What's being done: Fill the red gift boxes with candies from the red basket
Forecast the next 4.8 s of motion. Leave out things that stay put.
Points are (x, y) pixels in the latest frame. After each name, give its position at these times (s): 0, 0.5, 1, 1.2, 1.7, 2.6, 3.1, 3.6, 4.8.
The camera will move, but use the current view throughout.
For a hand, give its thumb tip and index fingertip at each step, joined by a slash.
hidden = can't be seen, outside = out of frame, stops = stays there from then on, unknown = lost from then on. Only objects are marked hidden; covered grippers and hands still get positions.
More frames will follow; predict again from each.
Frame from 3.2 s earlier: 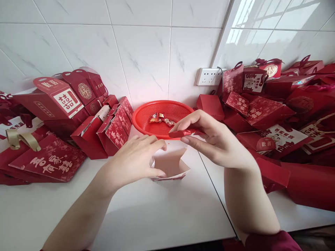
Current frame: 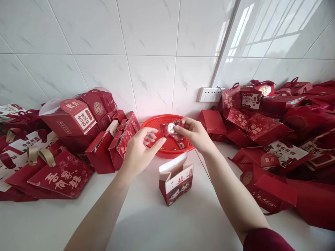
red and white gift box with cartoon couple: (176, 182) (176, 182) (180, 181) (180, 181) (184, 177) (187, 182) (192, 191) (190, 184) (185, 179)
dark red candy with white round label: (171, 129) (180, 152) (201, 140) (199, 145) (186, 148) (220, 145) (216, 153) (214, 152) hidden
left hand: (164, 139)/(159, 134) (173, 150)/(174, 154) (176, 163)/(174, 153) (170, 160)/(174, 159) (178, 151)/(182, 144) (186, 192)/(190, 178) (191, 201)/(196, 191) (188, 191)/(197, 178) (180, 168)/(184, 165)
right hand: (175, 126)/(182, 129) (188, 153)/(188, 155) (208, 137)/(209, 140) (205, 139)/(209, 142) (194, 149)/(200, 147) (228, 146)/(233, 143) (225, 153)/(227, 148) (223, 150)/(222, 146) (201, 169)/(190, 166)

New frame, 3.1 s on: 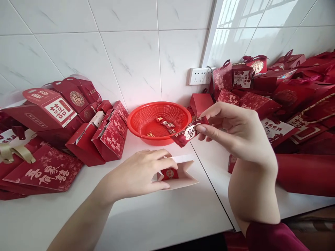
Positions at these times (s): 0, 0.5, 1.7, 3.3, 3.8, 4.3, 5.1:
red and white gift box with cartoon couple: (175, 174) (173, 168) (169, 164) stops
red candy packet with gold double-happiness character: (151, 135) (151, 135) hidden (145, 136) hidden hidden (166, 135)
left hand: (171, 184)/(177, 174) (169, 175)/(179, 162) (162, 153)/(166, 151) (147, 151)/(151, 156) (146, 138)/(151, 137) (147, 139)/(152, 137) (165, 133)/(170, 134)
right hand: (197, 131)/(201, 127) (196, 129)/(197, 125) (183, 152)/(172, 151) (151, 139)/(144, 134) (156, 124)/(153, 126) (148, 134)/(151, 135) (174, 157)/(174, 132)

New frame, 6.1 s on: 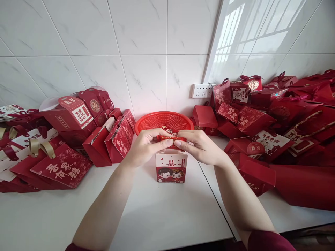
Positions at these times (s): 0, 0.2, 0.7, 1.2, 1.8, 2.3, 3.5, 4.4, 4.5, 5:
red candy packet with gold double-happiness character: (171, 139) (170, 139) (173, 138) (174, 135) (173, 135) (173, 147) (175, 143) (176, 141) (173, 134) (164, 125)
left hand: (174, 141)/(176, 142) (174, 144)/(176, 137) (170, 144)/(170, 145) (150, 120)/(165, 149) (173, 142)/(171, 143) (174, 165)/(173, 158) (174, 152)/(176, 153) (177, 150)/(178, 148) (175, 144)/(175, 143) (168, 136)/(169, 136)
right hand: (175, 143)/(187, 149) (175, 142)/(185, 149) (173, 145)/(175, 152) (176, 139)/(173, 139) (173, 132)/(183, 144) (172, 145)/(183, 158) (215, 136)/(209, 152) (199, 136)/(202, 150) (200, 136)/(202, 150) (191, 136)/(196, 150)

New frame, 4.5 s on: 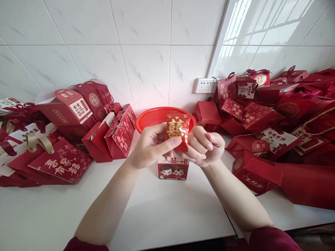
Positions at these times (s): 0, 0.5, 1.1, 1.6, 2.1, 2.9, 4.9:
red and white gift box with cartoon couple: (173, 167) (173, 167) (173, 167) (175, 162) (179, 174) (184, 197) (174, 163)
red candy packet with gold double-happiness character: (178, 130) (168, 120) (179, 126) (189, 128) (199, 151) (176, 196) hidden
left hand: (180, 141)/(180, 140) (173, 132)/(173, 132) (179, 137)/(176, 133) (175, 158)/(177, 152) (175, 173)/(176, 166) (170, 205)/(184, 193) (175, 151)/(182, 149)
right hand: (209, 132)/(209, 147) (199, 132)/(202, 147) (181, 133)/(181, 120) (196, 128)/(194, 128) (206, 155)/(198, 151) (192, 181)/(193, 181) (190, 148)/(190, 154)

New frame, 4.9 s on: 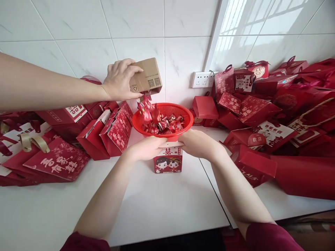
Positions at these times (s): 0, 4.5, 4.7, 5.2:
red and white gift box with cartoon couple: (168, 159) (111, 91) (111, 91) (116, 83)
left hand: (170, 147)/(176, 145) (108, 85)/(104, 80) (108, 91)/(95, 82) (126, 92)/(122, 85)
right hand: (185, 144)/(185, 149) (186, 125)/(182, 126) (183, 124)/(180, 125) (197, 116)/(194, 118)

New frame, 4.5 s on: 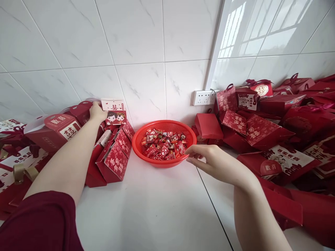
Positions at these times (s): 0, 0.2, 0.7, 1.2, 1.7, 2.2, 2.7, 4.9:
plain red gift box: (208, 128) (208, 128) (208, 128) (208, 128) (208, 128) (208, 128) (224, 126) (169, 217)
left hand: (112, 107)/(108, 102) (112, 113)/(99, 106) (128, 119)/(124, 111) (182, 197)/(188, 182) (188, 210)/(194, 193) unknown
right hand: (191, 159)/(186, 159) (188, 157)/(184, 158) (203, 148)/(199, 147) (241, 142)/(233, 140) (293, 163)/(278, 158) (210, 143)/(210, 139) (240, 123)/(235, 112) (190, 205)/(172, 195)

